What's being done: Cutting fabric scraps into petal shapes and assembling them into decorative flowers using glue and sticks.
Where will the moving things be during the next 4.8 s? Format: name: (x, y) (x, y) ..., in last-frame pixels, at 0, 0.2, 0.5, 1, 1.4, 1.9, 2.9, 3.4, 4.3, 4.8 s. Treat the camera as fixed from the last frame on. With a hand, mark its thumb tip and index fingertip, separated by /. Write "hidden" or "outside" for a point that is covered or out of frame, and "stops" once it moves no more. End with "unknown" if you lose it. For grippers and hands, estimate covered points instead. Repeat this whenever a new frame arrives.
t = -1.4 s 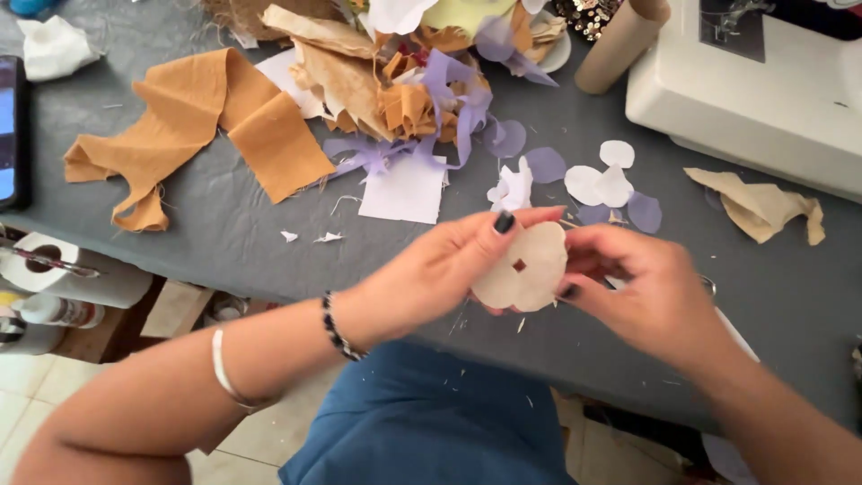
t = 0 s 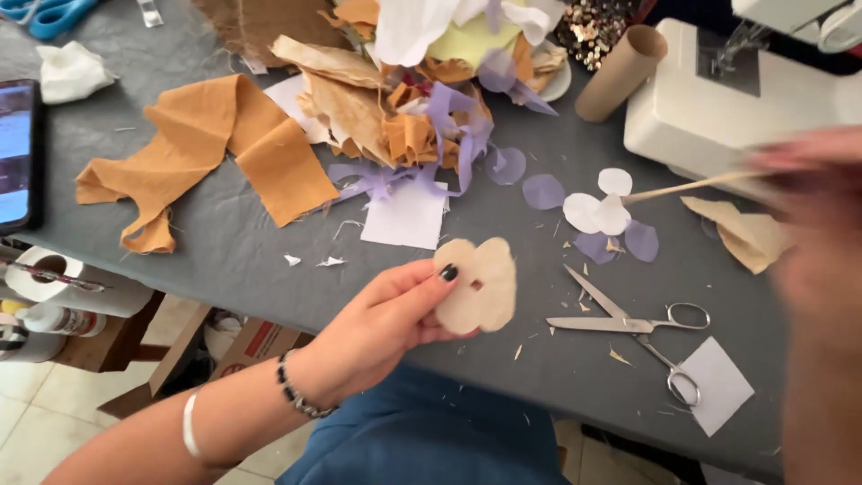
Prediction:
beige four-petal fabric cutout: (477, 286) (505, 283) (521, 294) (580, 457) outside (364, 469) (419, 472) outside (423, 484) outside
white fabric flower on a wooden stick: (714, 182) (721, 250) (728, 277) (765, 346) (722, 389) (599, 330) (485, 426) outside outside outside
left hand: (450, 280)/(479, 291) (480, 274)/(507, 285) (496, 286)/(525, 300) (526, 440)/(579, 466) outside (319, 471)/outside outside outside outside outside
right hand: (785, 201)/(776, 181) (851, 250)/(828, 261) (789, 268)/(786, 272) (750, 409)/(687, 310) outside/(621, 384) (504, 373)/(492, 321) (519, 479)/(517, 423) outside/(477, 432) outside/(461, 478) outside/(466, 461)

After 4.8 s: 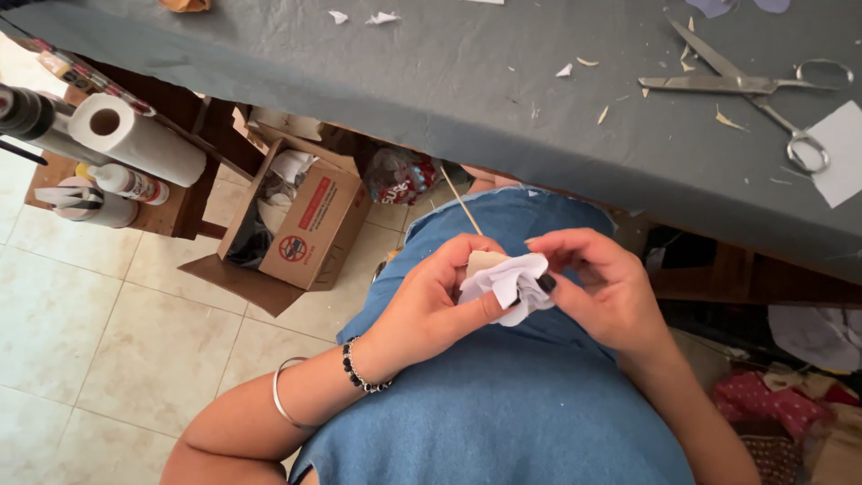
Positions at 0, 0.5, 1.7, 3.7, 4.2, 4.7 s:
beige four-petal fabric cutout: (485, 261) (511, 258) (514, 266) outside stops
white fabric flower on a wooden stick: (508, 286) (509, 289) (502, 316) hidden outside outside
left hand: (509, 295)/(505, 265) (506, 299)/(508, 268) (505, 312)/(516, 305) outside outside outside
right hand: (539, 280)/(534, 242) (582, 248)/(584, 230) (557, 298)/(557, 277) unknown

